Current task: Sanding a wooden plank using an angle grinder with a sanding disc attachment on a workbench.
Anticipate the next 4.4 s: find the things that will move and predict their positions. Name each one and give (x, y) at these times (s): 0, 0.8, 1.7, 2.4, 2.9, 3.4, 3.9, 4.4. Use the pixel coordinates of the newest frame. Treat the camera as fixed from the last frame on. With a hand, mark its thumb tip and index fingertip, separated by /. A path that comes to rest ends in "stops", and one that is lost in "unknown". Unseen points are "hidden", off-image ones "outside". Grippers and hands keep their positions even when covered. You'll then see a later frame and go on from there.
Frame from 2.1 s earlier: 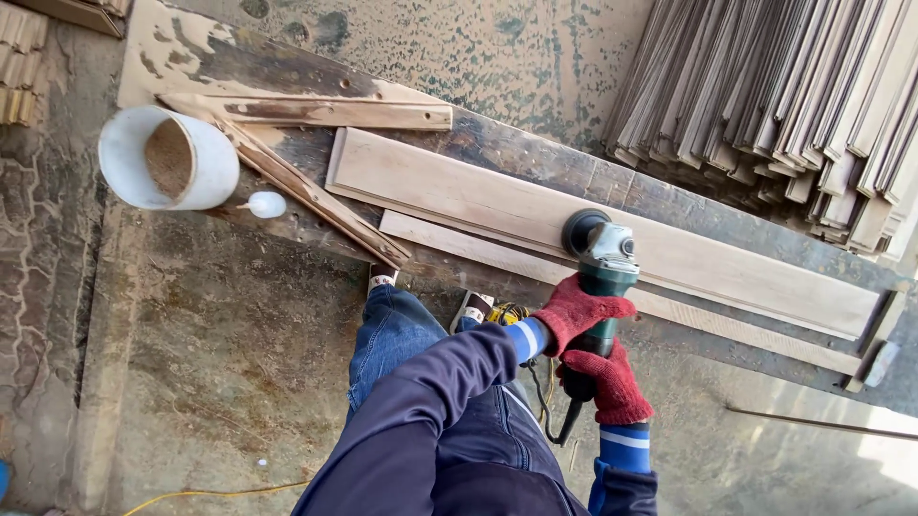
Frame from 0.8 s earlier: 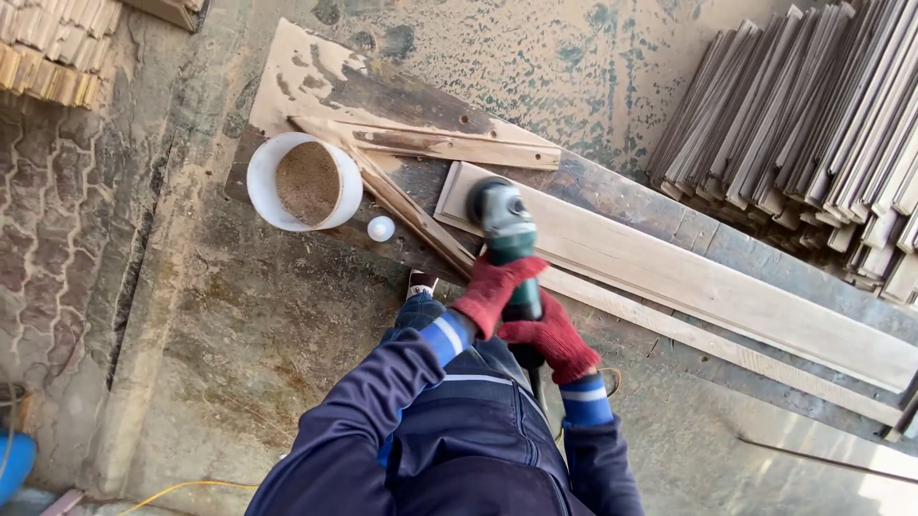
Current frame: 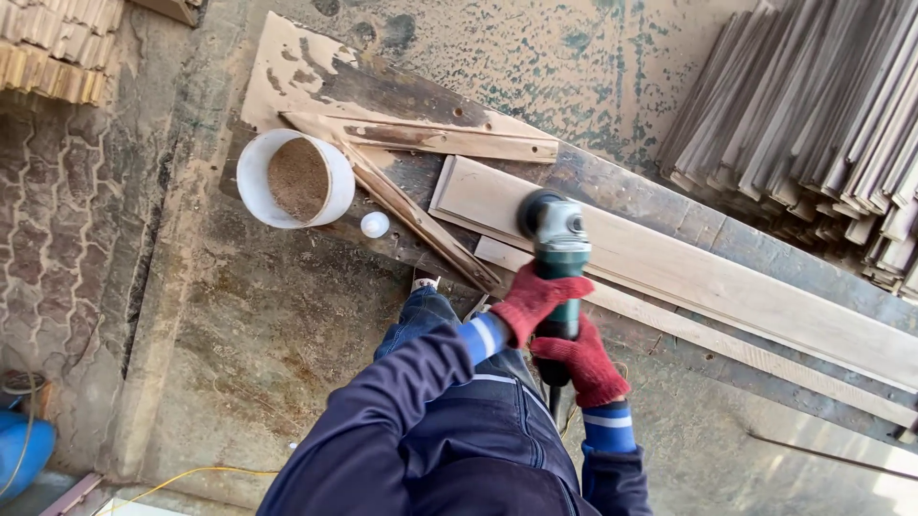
green angle grinder with sanding disc: (558, 275) (626, 304) (592, 301) (503, 263) (634, 296) (510, 251) (639, 302) (513, 270)
left hand: (589, 283)/(570, 267) (659, 324)/(641, 300) (624, 319)/(605, 298) (529, 275)/(531, 268) (662, 318)/(651, 305) (542, 248)/(528, 259) (676, 322)/(653, 295) (551, 270)/(532, 262)
right hand: (525, 352)/(543, 324) (574, 365)/(589, 347) (553, 371)/(570, 347) (486, 339)/(501, 302) (598, 357)/(596, 343) (497, 329)/(510, 294) (594, 357)/(605, 350) (495, 349)/(509, 316)

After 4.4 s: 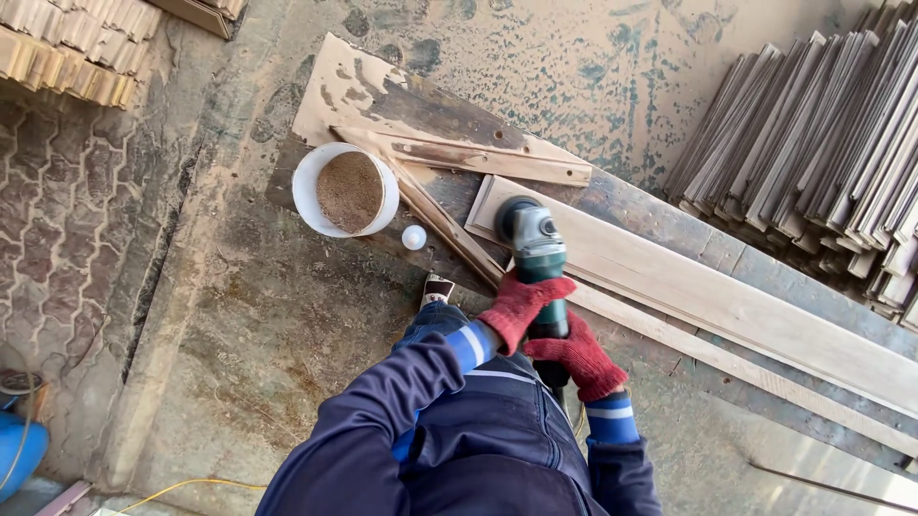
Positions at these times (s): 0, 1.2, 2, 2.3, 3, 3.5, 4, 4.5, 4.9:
green angle grinder with sanding disc: (541, 280) (551, 261) (746, 354) (711, 335) (630, 309) (696, 337) (590, 289) (729, 346) (646, 317)
left hand: (579, 282)/(557, 274) (585, 264)/(555, 256) (779, 375)/(745, 346) (745, 353)/(712, 326) (666, 314)/(638, 301) (733, 354)/(702, 328) (625, 286)/(591, 273) (770, 366)/(732, 339) (684, 320)/(651, 300)
right hand: (523, 356)/(534, 325) (532, 323)/(544, 299) (702, 399)/(709, 385) (676, 391)/(682, 374) (607, 376)/(615, 346) (663, 396)/(667, 375) (582, 357)/(582, 323) (691, 398)/(693, 381) (623, 379)/(624, 352)

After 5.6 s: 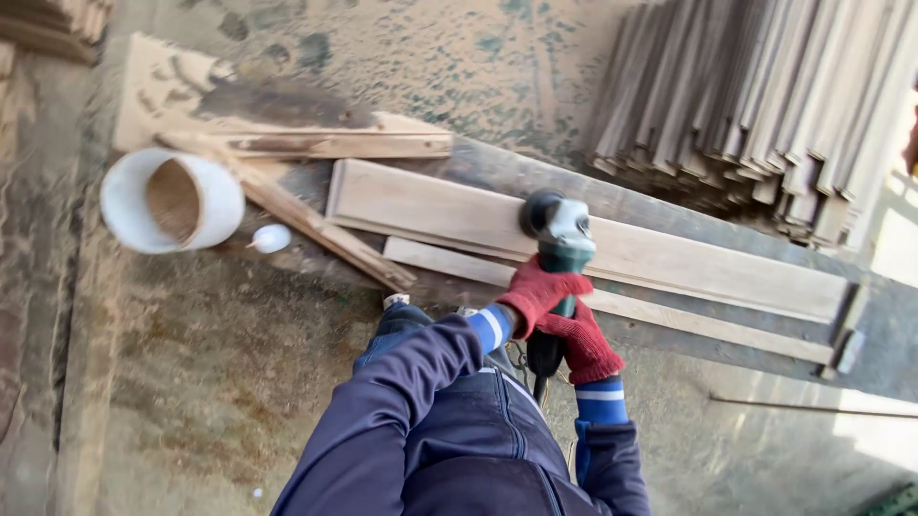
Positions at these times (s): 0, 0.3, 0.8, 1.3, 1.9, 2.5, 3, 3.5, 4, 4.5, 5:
green angle grinder with sanding disc: (559, 274) (693, 331) (715, 366) (633, 300) (596, 284) (603, 285) (604, 309) (567, 306) (567, 300) (537, 304) (409, 279)
left hand: (590, 287)/(568, 266) (627, 261)/(628, 252) (631, 236)/(625, 208) (666, 320)/(641, 295) (616, 291)/(604, 278) (622, 290)/(610, 276) (625, 323)/(614, 300) (590, 318)/(578, 296) (588, 304)/(574, 282) (558, 303)/(542, 287) (429, 271)/(411, 259)
right hand: (528, 323)/(537, 301) (653, 362)/(655, 335) (682, 390)/(679, 363) (607, 336)/(614, 317) (568, 316)/(583, 297) (579, 321)/(592, 306) (576, 348)/(591, 330) (537, 351)/(551, 328) (541, 344)/(551, 320) (510, 351)/(521, 324) (390, 327)/(402, 292)

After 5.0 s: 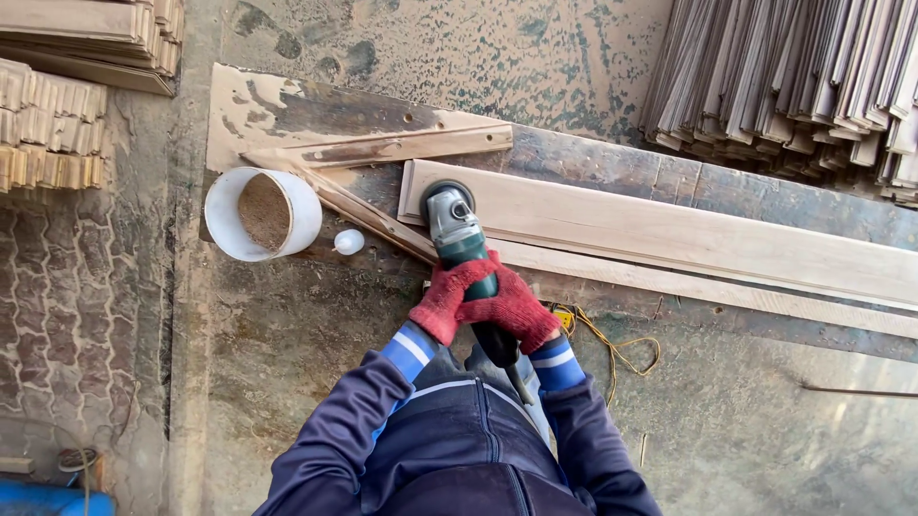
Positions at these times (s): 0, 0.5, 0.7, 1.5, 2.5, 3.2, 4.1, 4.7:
green angle grinder with sanding disc: (469, 268) (607, 272) (723, 295) (691, 308) (814, 309) (673, 284) (621, 267) (743, 278)
left hand: (489, 260)/(470, 247) (628, 272)/(606, 255) (746, 300)/(727, 281) (715, 322)/(698, 300) (546, 180)/(544, 164) (540, 179)/(543, 162) stops
right hand: (454, 317)/(463, 281) (583, 312)/(595, 286) (699, 328)/(710, 313) (660, 348)/(677, 323) (774, 329)/(776, 318) (634, 325)/(648, 299) (595, 309)/(605, 275) (701, 302)/(712, 284)

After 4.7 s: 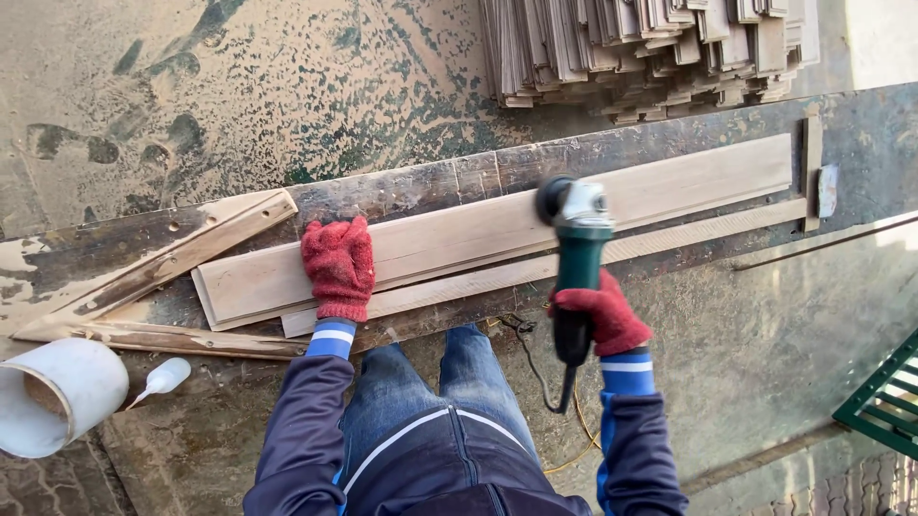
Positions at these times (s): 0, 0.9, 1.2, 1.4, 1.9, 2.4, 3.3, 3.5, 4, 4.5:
green angle grinder with sanding disc: (578, 261) (676, 260) (597, 282) (526, 309) (614, 282) (439, 330) (379, 348) (302, 370) (439, 348) (267, 383)
wide pale wooden plank: (514, 225) (510, 229) (510, 221) (510, 221) (521, 224) (537, 216) (546, 217) stops
left hand: (369, 237)/(367, 217) (371, 236)/(367, 216) (374, 236)/(368, 217) (375, 235)/(369, 216) (375, 240)/(367, 225) (360, 253)/(362, 233) (260, 343)/(243, 337) (246, 349)/(232, 345) (283, 349)/(271, 340) (280, 415)/(294, 411)
right hand: (547, 303)/(558, 275) (653, 292)/(651, 272) (571, 330)/(577, 299) (514, 367)/(519, 320) (589, 313)/(597, 295) (422, 386)/(435, 343) (367, 410)/(379, 365) (291, 436)/(306, 377) (421, 397)/(431, 360) (264, 448)/(276, 387)

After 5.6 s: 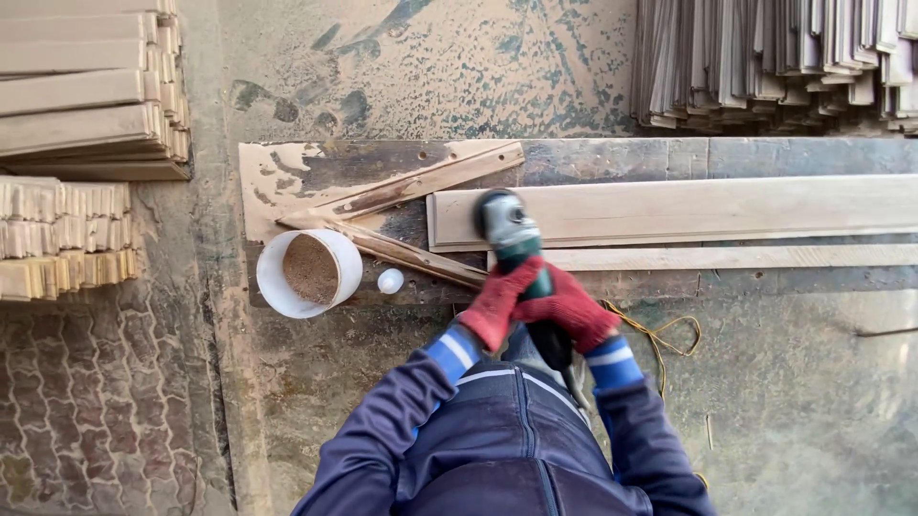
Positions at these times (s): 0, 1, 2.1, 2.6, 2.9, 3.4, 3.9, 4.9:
green angle grinder with sanding disc: (522, 269) (685, 239) (779, 217) (633, 239) (586, 230) (824, 222) (774, 242) (841, 233)
wide pale wooden plank: (697, 209) (697, 209) (694, 188) (691, 191) (680, 188) (663, 202) (641, 212) (667, 203)
left hand: (544, 257)/(528, 254) (706, 239)/(684, 228) (548, 154)/(547, 142) (554, 145)/(538, 152) (532, 139)/(525, 148) (524, 159)/(518, 160) (513, 168)/(508, 174) (539, 161)/(536, 168)
right hand: (503, 321)/(512, 282) (662, 266)/(672, 249) (760, 246)/(753, 232) (607, 279)/(616, 253) (570, 273)/(575, 244) (791, 243)/(796, 233) (754, 271)/(750, 247) (809, 248)/(811, 242)

